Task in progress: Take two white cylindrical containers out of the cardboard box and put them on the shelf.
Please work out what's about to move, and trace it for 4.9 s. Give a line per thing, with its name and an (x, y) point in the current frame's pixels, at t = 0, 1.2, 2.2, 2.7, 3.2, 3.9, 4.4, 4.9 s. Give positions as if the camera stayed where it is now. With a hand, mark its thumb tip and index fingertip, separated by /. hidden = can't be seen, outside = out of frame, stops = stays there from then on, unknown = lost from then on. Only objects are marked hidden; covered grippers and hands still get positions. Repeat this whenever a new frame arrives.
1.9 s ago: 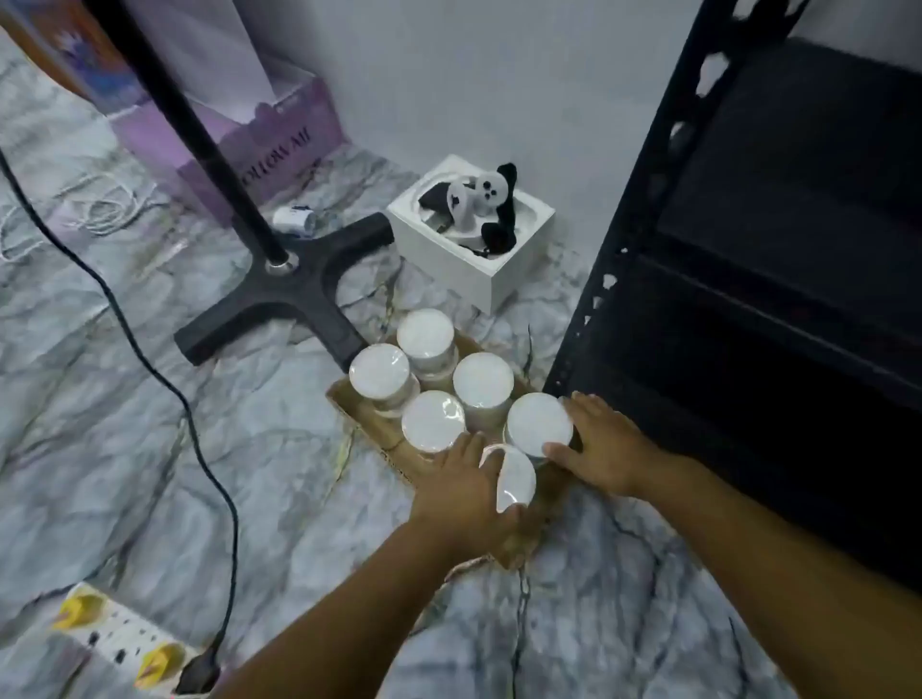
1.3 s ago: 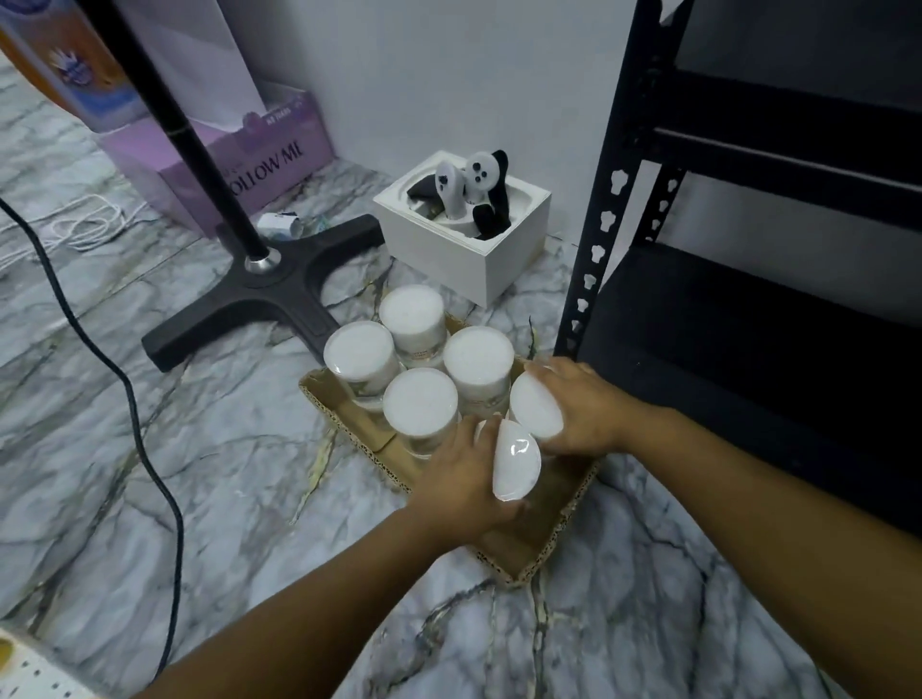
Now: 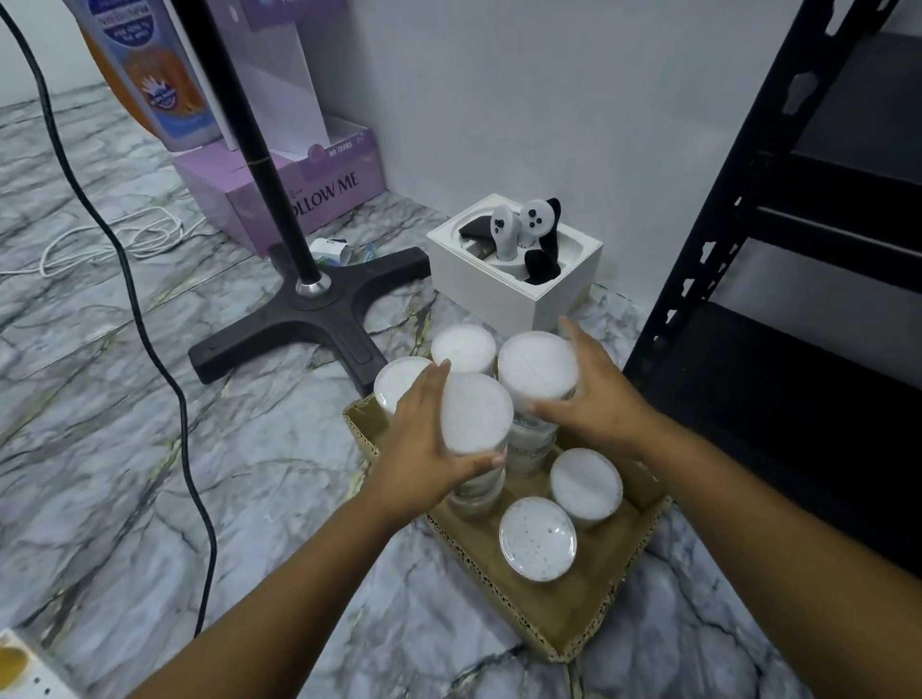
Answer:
white cylindrical container with blue label: (537, 372) (561, 377) hidden hidden hidden hidden hidden hidden
left hand: (505, 455)/(448, 357) (500, 450)/(442, 379) unknown
right hand: (523, 407)/(560, 317) (526, 415)/(585, 352) unknown

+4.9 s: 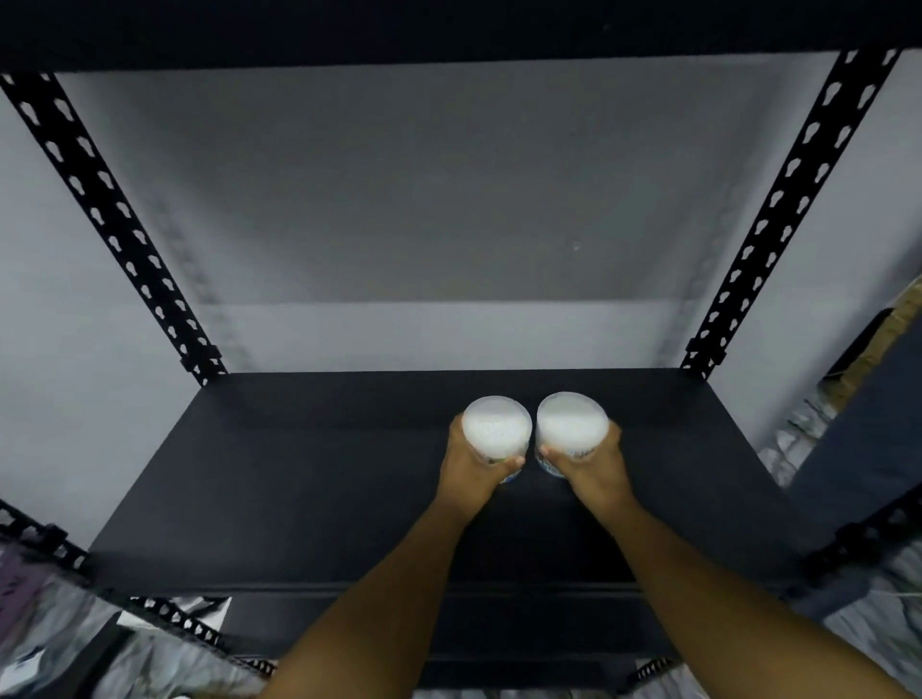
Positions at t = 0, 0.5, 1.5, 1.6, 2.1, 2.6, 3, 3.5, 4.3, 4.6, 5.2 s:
white cylindrical container with green label: (496, 432) (496, 416) (495, 387) (495, 386) (495, 384) (495, 387) (495, 387) (495, 387) (495, 387) hidden hidden
white cylindrical container with blue label: (571, 429) (569, 403) (559, 375) (558, 373) (558, 373) (556, 378) (556, 378) (556, 378) hidden hidden hidden
left hand: (525, 463)/(477, 411) (526, 446)/(479, 399) (514, 411)/(477, 371) (514, 409)/(476, 371) (519, 410)/(481, 373) (487, 447)/(458, 407) (455, 482)/(426, 439) (384, 659)/(339, 592) outside outside outside
right hand: (541, 450)/(591, 412) (546, 427)/(589, 391) (537, 402)/(568, 367) (536, 402)/(571, 368) (540, 403)/(574, 374) (535, 441)/(564, 407) (506, 485)/(536, 441) (448, 649)/(478, 567) outside outside outside

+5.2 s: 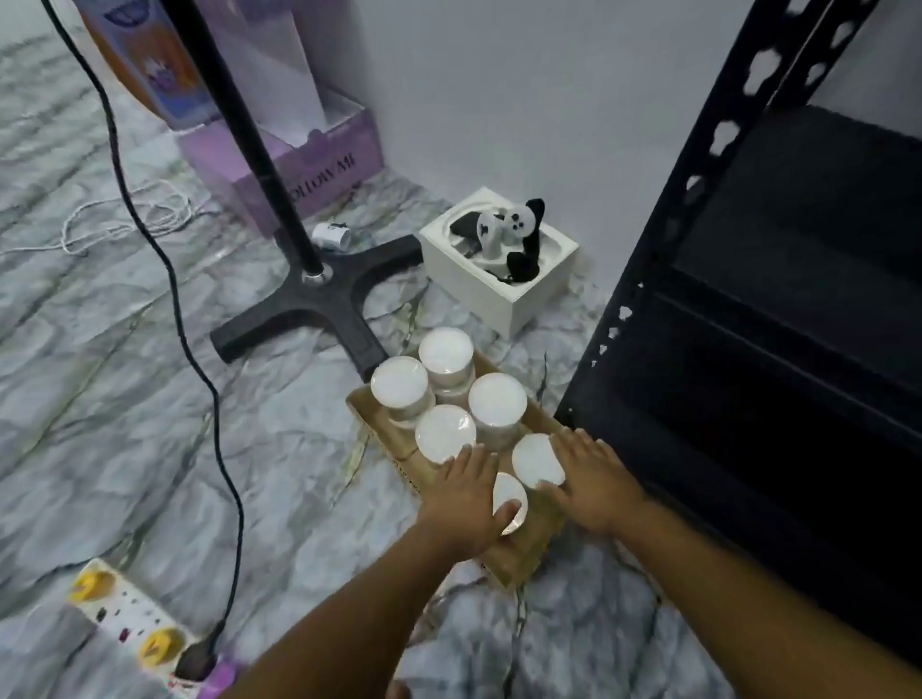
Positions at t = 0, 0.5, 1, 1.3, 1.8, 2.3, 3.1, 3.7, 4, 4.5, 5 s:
white cylindrical container with green label: (506, 503) (506, 503) (506, 514) (507, 502) (442, 446) (441, 430) (436, 426) (437, 420) (433, 418) (431, 411) (420, 369)
white cylindrical container with blue label: (537, 461) (537, 461) (539, 467) (557, 451) (506, 380) (495, 374) (504, 374) (502, 371) (504, 370) (511, 373) (527, 394)
left hand: (520, 493)/(495, 445) (524, 536)/(510, 467) (511, 535)/(497, 464) (522, 524)/(502, 441) (461, 466)/(436, 383) (461, 445)/(436, 373) (458, 458)/(421, 395) (463, 451)/(428, 392) (461, 446)/(422, 391) (462, 437)/(418, 383) (468, 422)/(402, 346)
right hand: (536, 476)/(550, 429) (527, 501)/(519, 434) (527, 503)/(527, 441) (539, 487)/(548, 418) (494, 418)/(498, 345) (478, 411)/(486, 342) (479, 408)/(519, 353) (473, 401)/(516, 353) (471, 400)/(518, 353) (480, 405)/(525, 354) (485, 432)/(540, 354)

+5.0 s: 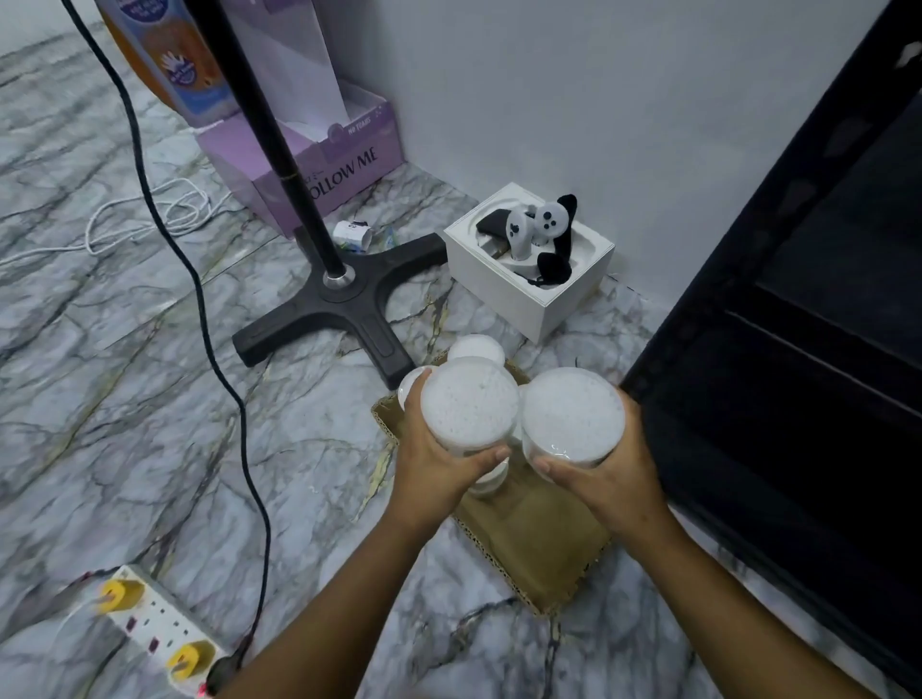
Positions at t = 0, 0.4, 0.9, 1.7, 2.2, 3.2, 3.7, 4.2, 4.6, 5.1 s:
white cylindrical container with green label: (470, 406) (455, 339) hidden hidden hidden hidden hidden hidden hidden hidden
white cylindrical container with blue label: (572, 418) (667, 346) hidden hidden hidden hidden hidden hidden hidden hidden
left hand: (513, 454)/(441, 370) (536, 421)/(409, 277) unknown
right hand: (533, 466)/(590, 379) (596, 457)/(705, 273) unknown

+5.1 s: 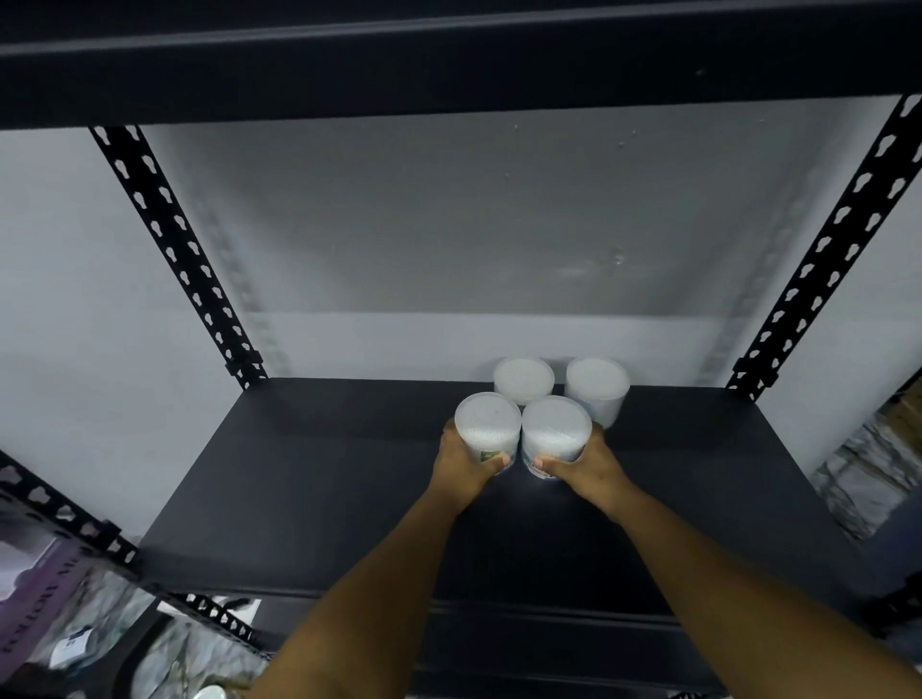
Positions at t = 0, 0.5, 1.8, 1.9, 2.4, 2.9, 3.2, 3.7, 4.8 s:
left hand: (508, 462)/(468, 414) (497, 469)/(443, 427) outside outside outside outside outside outside outside
right hand: (538, 465)/(572, 421) (544, 490)/(585, 432) outside outside outside outside outside outside outside/(173, 685)

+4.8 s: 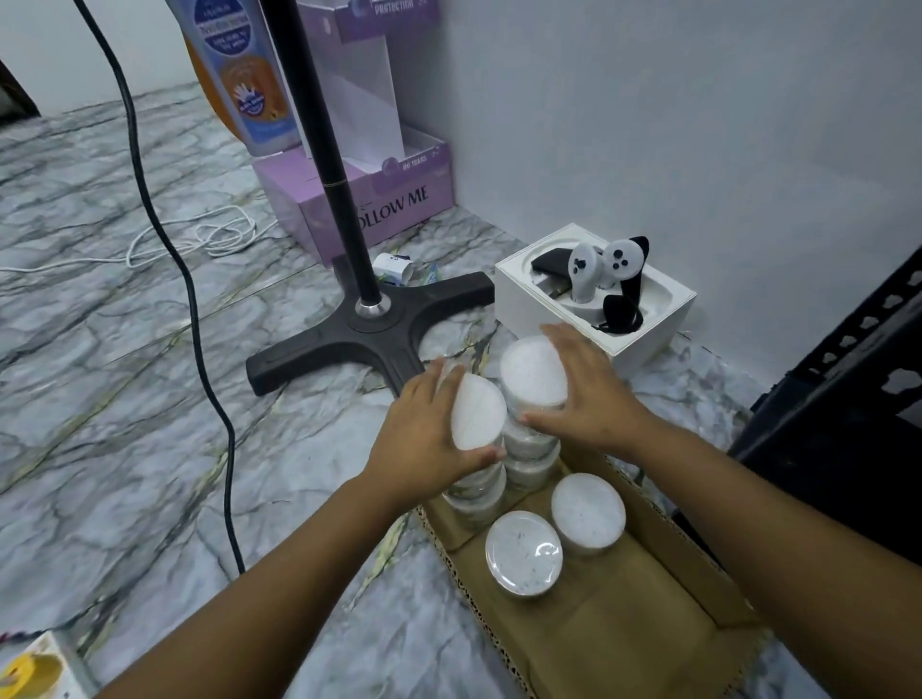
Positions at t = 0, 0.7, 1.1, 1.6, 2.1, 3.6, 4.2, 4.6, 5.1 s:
white cylindrical container with green label: (470, 414) (460, 414) (461, 410) (460, 409) (457, 395) hidden hidden hidden hidden
white cylindrical container with blue label: (536, 375) (537, 372) (539, 374) (538, 376) (560, 381) hidden hidden hidden hidden
left hand: (506, 448)/(465, 354) (496, 465)/(441, 389) (494, 459)/(445, 385) (498, 458)/(442, 388) (496, 442)/(439, 370) unknown
right hand: (520, 413)/(546, 320) (507, 413)/(559, 348) (508, 414)/(564, 349) (508, 411)/(560, 356) (529, 420)/(583, 356) unknown

